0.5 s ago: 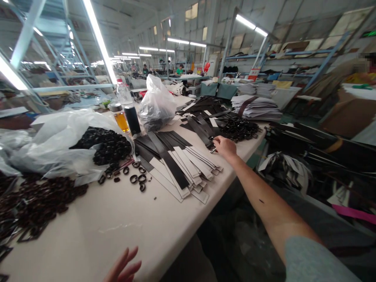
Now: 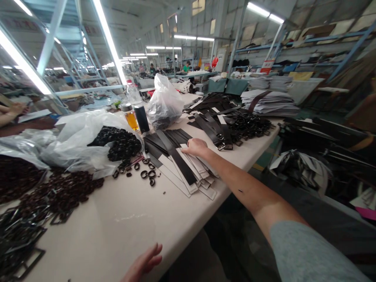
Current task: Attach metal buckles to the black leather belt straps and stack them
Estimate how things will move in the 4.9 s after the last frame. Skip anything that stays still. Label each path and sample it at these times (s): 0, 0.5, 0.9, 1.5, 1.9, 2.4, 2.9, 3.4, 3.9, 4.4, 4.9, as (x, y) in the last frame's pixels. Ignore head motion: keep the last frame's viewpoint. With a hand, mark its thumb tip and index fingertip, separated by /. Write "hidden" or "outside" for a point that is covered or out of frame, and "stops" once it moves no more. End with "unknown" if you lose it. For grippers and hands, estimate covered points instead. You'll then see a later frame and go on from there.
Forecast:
black leather strap: (187, 150) (194, 148) (140, 236) (131, 262) (127, 264) (143, 271) (148, 259) (151, 261) (163, 232) stops
rectangular metal buckle: hidden hidden hidden hidden hidden hidden hidden hidden hidden outside (25, 264)
right hand: (181, 152)/(188, 149) (188, 141)/(187, 139) (192, 237)/(175, 233) outside/(135, 252) (129, 279)/(125, 268) (137, 275)/outside (146, 272)/(140, 268) (141, 272)/(141, 276) (152, 247)/(157, 242) stops

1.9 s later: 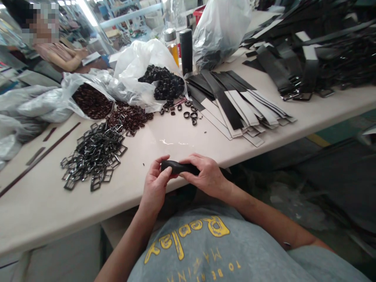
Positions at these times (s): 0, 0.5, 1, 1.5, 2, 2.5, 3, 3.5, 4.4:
black leather strap: (178, 167) (189, 174) (193, 168) (194, 170) (202, 160) (201, 159) (201, 160) (200, 159) (219, 145)
rectangular metal buckle: hidden hidden hidden hidden hidden (116, 161) (121, 151) (118, 143) (203, 128)
left hand: (171, 167)/(168, 158) (184, 172)/(186, 171) (178, 168)/(184, 178) (178, 174)/(182, 178) (114, 161)/(115, 162) (113, 162)/(115, 162) (120, 155)/(123, 154) (116, 147)/(119, 148) (190, 122)/(191, 123)
right hand: (182, 172)/(180, 166) (188, 172)/(188, 176) (194, 172)/(191, 168) (191, 171)/(191, 173) (197, 163)/(199, 162) (196, 163)/(199, 161) (196, 163)/(198, 161) (196, 162)/(198, 162) (219, 146)/(221, 147)

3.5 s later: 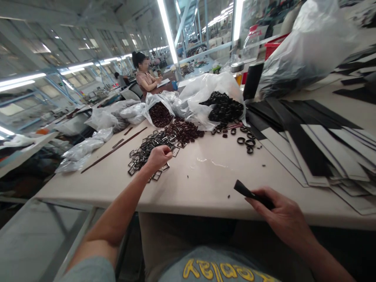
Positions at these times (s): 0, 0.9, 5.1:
black leather strap: (251, 195) (289, 188) hidden
rectangular metal buckle: (173, 151) (258, 158) (258, 158)
left hand: (171, 154)/(172, 156) (245, 150)/(247, 151) unknown
right hand: (249, 197)/(250, 197) (287, 189)/(288, 192) unknown

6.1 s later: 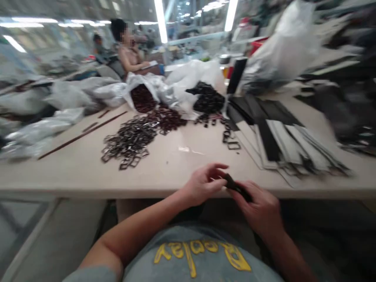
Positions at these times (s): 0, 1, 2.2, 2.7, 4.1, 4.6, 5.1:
black leather strap: (237, 187) (260, 180) (264, 174) (266, 174) (240, 180) (232, 182) (232, 182)
rectangular metal buckle: (233, 146) (233, 146) (235, 145) (243, 142) (230, 174) stops
left hand: (230, 181)/(235, 169) (241, 166)/(235, 169) (237, 151)/(237, 142) (257, 144)/(249, 142) (235, 172)/(232, 169) (229, 177)/(226, 171) (231, 182)/(228, 176)
right hand: (227, 185)/(227, 180) (255, 181)/(253, 182) (258, 174)/(259, 171) (260, 175)/(259, 171) (240, 180)/(234, 181) (229, 186)/(221, 186) (231, 180)/(221, 185)

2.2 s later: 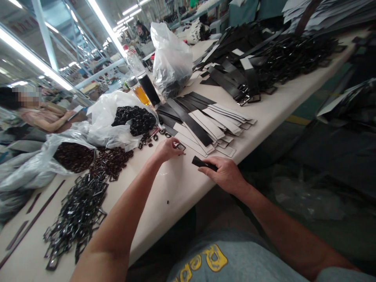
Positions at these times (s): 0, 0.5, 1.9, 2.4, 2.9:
black leather strap: (203, 164) (204, 163) (182, 189) (178, 195) (178, 196)
rectangular metal buckle: (180, 147) (175, 147) (176, 186) stops
left hand: (182, 153)/(179, 145) (180, 146)/(180, 145) (171, 188)/(174, 182) (172, 194)/(170, 187) (174, 198)/(174, 192)
right hand: (199, 168)/(199, 163) (199, 167)/(199, 163) (181, 190)/(180, 192) (176, 203)/(173, 205) (173, 198)/(175, 203)

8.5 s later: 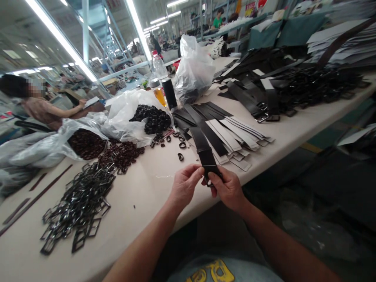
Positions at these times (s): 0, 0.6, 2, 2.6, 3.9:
black leather strap: (206, 157) (202, 153) (193, 149) (196, 150) (186, 149)
small black keeper loop: (181, 157) (181, 157) (201, 168) (205, 169) (201, 166)
left hand: (204, 167)/(205, 174) (181, 157)/(183, 155) (202, 170)/(202, 167) (205, 171)/(205, 168) (204, 160)/(205, 158)
right hand: (208, 172)/(205, 175) (206, 169)/(205, 173) (200, 175)/(201, 179) (203, 173)/(203, 176) (204, 171)/(204, 178)

